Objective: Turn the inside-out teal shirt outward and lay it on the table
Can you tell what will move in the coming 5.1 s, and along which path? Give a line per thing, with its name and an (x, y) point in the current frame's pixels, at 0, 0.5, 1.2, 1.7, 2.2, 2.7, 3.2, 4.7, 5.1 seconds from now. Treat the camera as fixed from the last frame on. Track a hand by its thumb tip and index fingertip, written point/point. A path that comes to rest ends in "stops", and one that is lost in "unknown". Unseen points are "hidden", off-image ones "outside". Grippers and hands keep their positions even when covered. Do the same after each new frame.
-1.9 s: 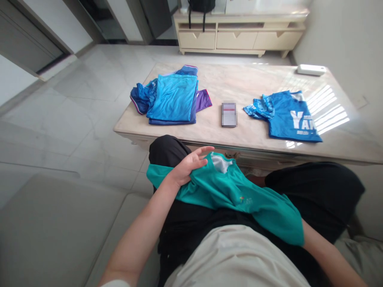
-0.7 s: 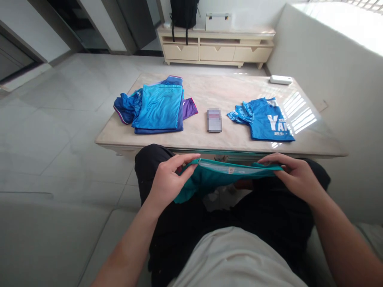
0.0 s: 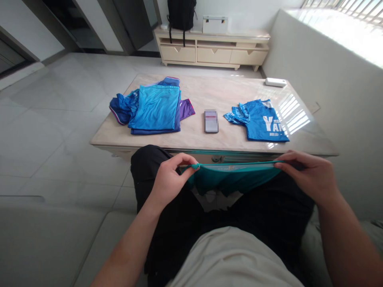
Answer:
teal shirt: (230, 177) (230, 176) (235, 176) (236, 170) (236, 170) (237, 170) (229, 172) (242, 173) (241, 172)
left hand: (198, 166)/(196, 166) (195, 164)/(194, 161) (210, 166)/(206, 171) (235, 179)/(235, 178) (232, 174)/(235, 175) (233, 176)/(235, 176) (230, 175)/(230, 173) (230, 178)/(225, 163) (216, 164)/(216, 164)
right hand: (274, 164)/(276, 162) (278, 168)/(273, 166) (261, 170)/(262, 172) (240, 175)/(235, 178) (240, 176)/(235, 178) (240, 177)/(232, 177) (236, 179)/(231, 160) (250, 159)/(246, 155) (247, 159)/(246, 149)

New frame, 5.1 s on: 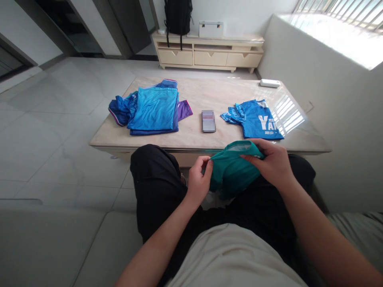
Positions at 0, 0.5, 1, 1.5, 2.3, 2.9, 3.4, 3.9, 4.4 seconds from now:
teal shirt: (236, 167) (239, 168) (247, 168) (262, 168) (277, 159) hidden (274, 134) (282, 153) (273, 122)
left hand: (212, 161)/(213, 161) (223, 175)/(218, 166) (221, 176)/(220, 176) (223, 182)/(223, 175) (226, 157)/(219, 156) unknown
right hand: (241, 154)/(240, 145) (251, 153)/(253, 145) (269, 153)/(272, 145) (303, 149)/(307, 141) (356, 130)/(354, 129) unknown

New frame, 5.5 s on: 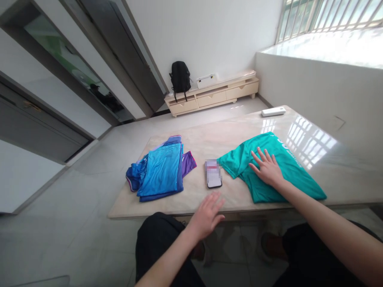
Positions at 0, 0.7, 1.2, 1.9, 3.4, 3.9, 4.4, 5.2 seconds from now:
light blue gradient jersey: (162, 170) (162, 170) (162, 170) (161, 171) (221, 246) (228, 241) (235, 237) (229, 235)
left hand: (223, 214)/(225, 197) (179, 190)/(169, 177) (180, 188)/(170, 177) (174, 187)/(172, 185) (191, 185)/(193, 183) (211, 213)/(214, 203) (227, 221)/(227, 217) (222, 215)/(224, 214)

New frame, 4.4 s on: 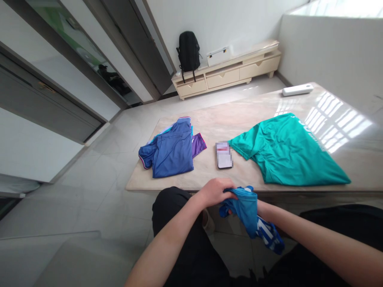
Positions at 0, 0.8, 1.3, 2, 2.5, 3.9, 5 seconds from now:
light blue gradient jersey: (247, 211) (241, 210) (233, 208) (230, 204) (242, 189) (263, 177) (272, 174)
left hand: (238, 198)/(238, 194) (233, 192)/(235, 192) (233, 192)/(236, 189) (233, 189)/(235, 188) (245, 182)/(246, 184) (223, 188)/(221, 190) (211, 183)/(213, 187)
right hand: (231, 198)/(228, 206) (228, 206)/(225, 203) (236, 206)/(232, 203) (239, 201)/(239, 202) (229, 212)/(230, 205) (295, 138)/(296, 136) (324, 128)/(327, 131)

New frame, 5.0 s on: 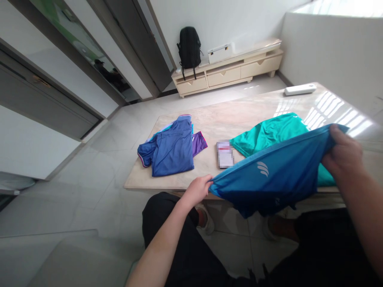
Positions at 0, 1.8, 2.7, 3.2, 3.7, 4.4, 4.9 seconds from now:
light blue gradient jersey: (275, 174) (273, 197) (257, 213) (239, 231) (223, 198) (226, 200) (228, 203)
left hand: (212, 183)/(214, 186) (188, 200)/(191, 197) (182, 206)/(184, 196) (229, 204)/(231, 199) (222, 179)/(223, 175) (222, 179)/(221, 175) (227, 182)/(223, 174)

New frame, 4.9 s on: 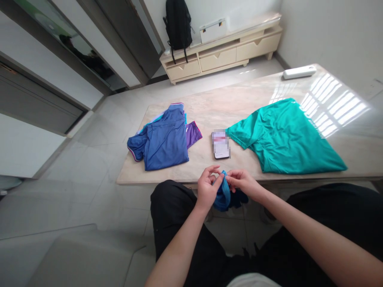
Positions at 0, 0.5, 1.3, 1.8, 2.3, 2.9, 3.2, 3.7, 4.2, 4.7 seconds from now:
light blue gradient jersey: (224, 195) (225, 195) (228, 194) (228, 194) (232, 193) (236, 188) (244, 185) (244, 182) (245, 183) (247, 186)
left hand: (223, 175)/(219, 167) (223, 175)/(217, 164) (224, 176)/(224, 174) (225, 177)/(225, 173) (229, 182)/(227, 170) (220, 193)/(227, 191) (219, 194)/(224, 192) (214, 187)/(219, 187) (215, 183)/(214, 185) (220, 202)/(222, 194)
right hand: (225, 177)/(225, 183) (224, 177)/(227, 182) (226, 175)/(226, 174) (227, 176)/(223, 173) (229, 173)/(228, 173) (246, 159)/(245, 160) (262, 147)/(261, 148) stops

